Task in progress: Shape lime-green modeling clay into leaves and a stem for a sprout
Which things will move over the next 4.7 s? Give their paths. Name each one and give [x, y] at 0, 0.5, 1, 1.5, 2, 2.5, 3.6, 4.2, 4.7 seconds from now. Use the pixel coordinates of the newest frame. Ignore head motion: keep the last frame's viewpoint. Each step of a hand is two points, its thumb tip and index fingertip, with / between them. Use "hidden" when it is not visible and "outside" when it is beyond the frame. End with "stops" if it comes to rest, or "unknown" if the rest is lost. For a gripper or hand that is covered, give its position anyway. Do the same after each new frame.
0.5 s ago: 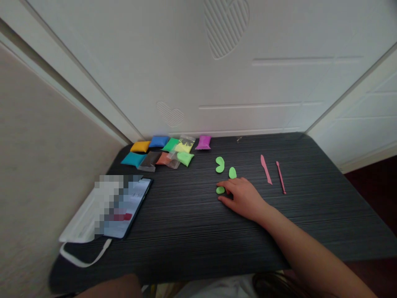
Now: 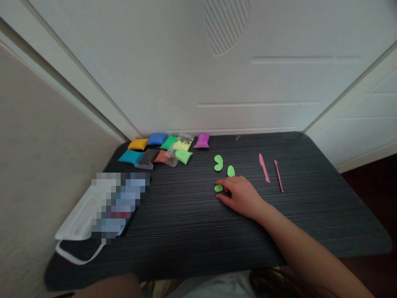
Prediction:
small lime-green clay piece: [218, 189] [218, 189] [220, 188] [221, 181] [224, 180] [223, 183] [225, 187] [221, 180] [222, 180]
right hand: [219, 196]/[217, 184] [224, 198]/[221, 184] [241, 211]/[235, 203] [221, 183]/[219, 184] [223, 185]/[222, 181] [223, 186]/[219, 182] [221, 189]/[217, 186] [222, 184]/[221, 182] [224, 184]/[222, 182]

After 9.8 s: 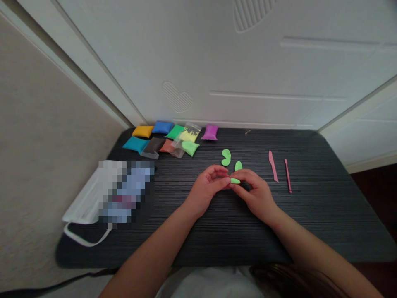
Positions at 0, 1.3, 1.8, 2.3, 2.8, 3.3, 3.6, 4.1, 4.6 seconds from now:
small lime-green clay piece: [235, 181] [235, 183] [234, 178] [229, 173] [231, 179] stops

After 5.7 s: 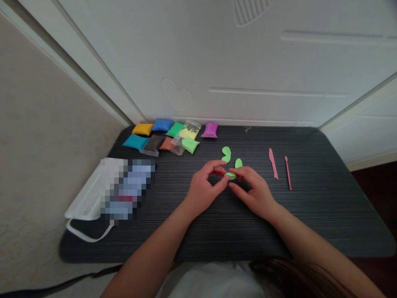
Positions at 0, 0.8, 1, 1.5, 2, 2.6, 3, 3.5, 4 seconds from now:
left hand: [229, 179]/[227, 164] [230, 180]/[232, 174] [230, 180]/[232, 173] [231, 180]/[232, 174] [229, 179]/[232, 175] [231, 178]/[232, 175] [230, 179]/[232, 175] [229, 179]/[231, 175] [229, 178]/[228, 173]
right hand: [233, 185]/[229, 172] [235, 181]/[234, 174] [236, 180]/[232, 173] [235, 181]/[233, 177] [236, 181]/[233, 175] [238, 180]/[235, 173] stops

